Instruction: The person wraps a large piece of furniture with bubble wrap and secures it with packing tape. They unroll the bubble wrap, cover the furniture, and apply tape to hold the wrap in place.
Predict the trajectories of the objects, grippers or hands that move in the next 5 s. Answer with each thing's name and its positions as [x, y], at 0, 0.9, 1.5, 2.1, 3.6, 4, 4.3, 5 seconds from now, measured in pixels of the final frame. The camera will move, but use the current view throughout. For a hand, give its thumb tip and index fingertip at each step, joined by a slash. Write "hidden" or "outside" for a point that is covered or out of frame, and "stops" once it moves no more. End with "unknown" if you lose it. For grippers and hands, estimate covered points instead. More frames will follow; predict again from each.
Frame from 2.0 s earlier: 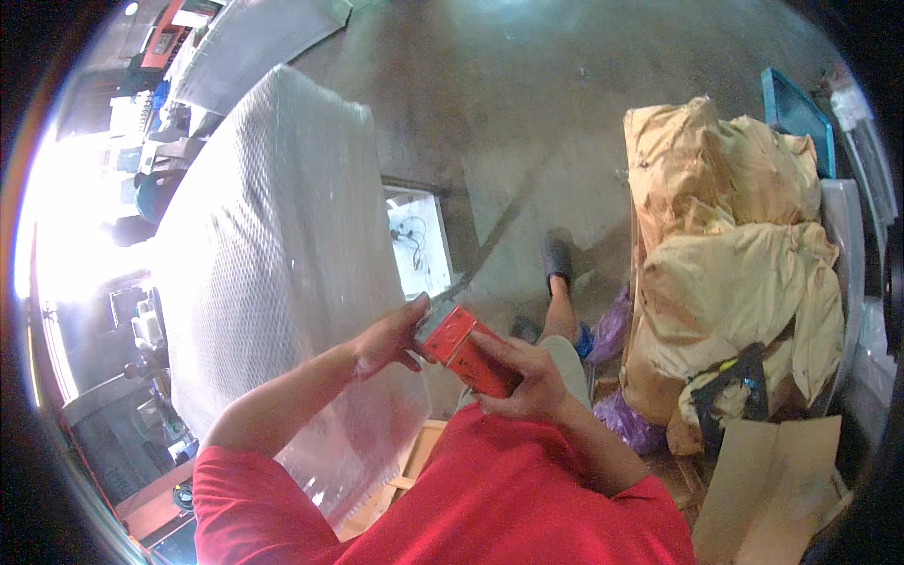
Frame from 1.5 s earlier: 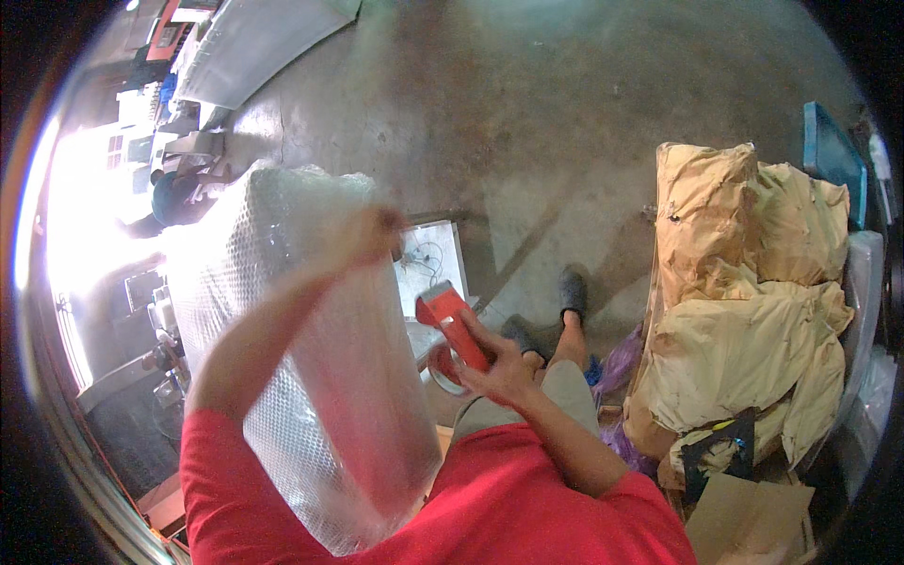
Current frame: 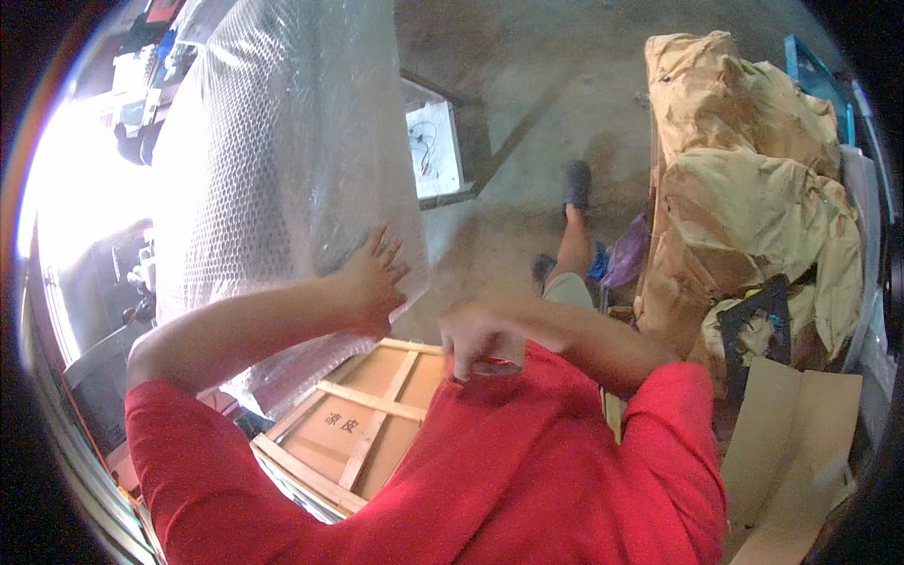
red packing tape dispenser: [492, 359] [449, 76] [506, 37] [426, 27] [438, 379] [414, 365] [480, 304] [475, 241]
left hand: [388, 329]/[397, 300] [423, 32]/[430, 53] outside/[485, 12] outside [383, 378]/[389, 332] [396, 333]/[394, 315] [403, 363]/[398, 330] [415, 371]/[409, 348]
right hand: [474, 373]/[471, 358] [462, 129]/[466, 57] [536, 80]/[514, 67] [421, 43]/[443, 18] [435, 391]/[418, 353] [430, 395]/[421, 370] [484, 341]/[484, 311] [473, 244]/[486, 240]

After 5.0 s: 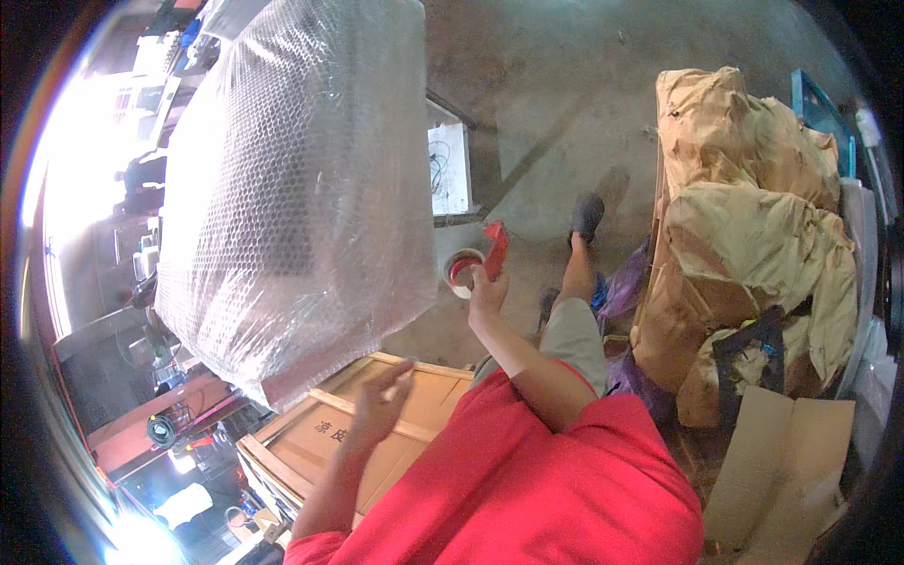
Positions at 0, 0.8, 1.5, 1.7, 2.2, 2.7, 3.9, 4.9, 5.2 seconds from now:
red packing tape dispenser: [482, 261] [578, 272] [542, 254] [445, 275] [432, 180] [450, 195] outside outside outside
left hand: [416, 382]/[411, 359] [445, 271]/[448, 266] [460, 291]/[466, 273] [374, 457]/[389, 436] [317, 204]/[310, 147] [314, 214]/[320, 166] [323, 290]/[315, 246] outside outside/[362, 21]
right hand: [480, 263]/[493, 261] [574, 285]/[589, 274] [535, 271]/[549, 252] [453, 285]/[469, 255] [422, 195]/[443, 172] [444, 206]/[464, 190] outside outside outside

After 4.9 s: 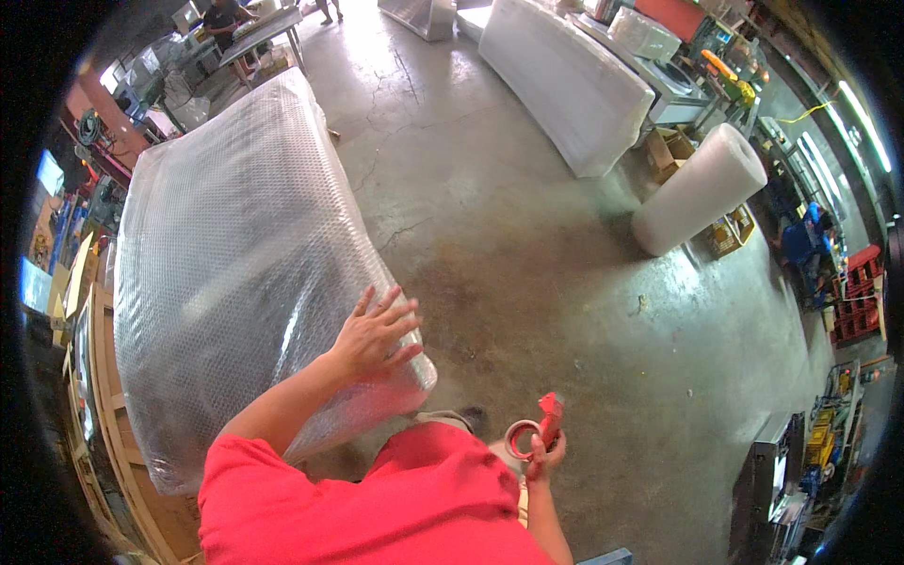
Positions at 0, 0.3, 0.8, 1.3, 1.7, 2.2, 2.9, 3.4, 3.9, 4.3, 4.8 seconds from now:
red packing tape dispenser: [540, 429] [579, 362] [538, 175] [402, 89] [352, 64] [283, 66] [279, 87] [296, 124] [287, 125] [270, 98] [241, 111]
left hand: [414, 351]/[414, 325] [425, 359]/[405, 338] [447, 254]/[432, 265] [371, 89]/[386, 102] [333, 73]/[337, 75] [273, 102]/[279, 103] [293, 99]/[279, 102] [289, 98]/[274, 98] [319, 143]/[304, 153] [280, 121]/[284, 120] [225, 127]/[227, 132]
right hand: [538, 436]/[553, 424] [578, 364]/[587, 361] [537, 181]/[542, 170] [419, 97]/[401, 80] [374, 64]/[345, 61] [294, 56]/[276, 67] [286, 79]/[271, 89] [306, 115]/[290, 127] [303, 119]/[302, 128] [280, 90]/[263, 101] [253, 104]/[234, 113]

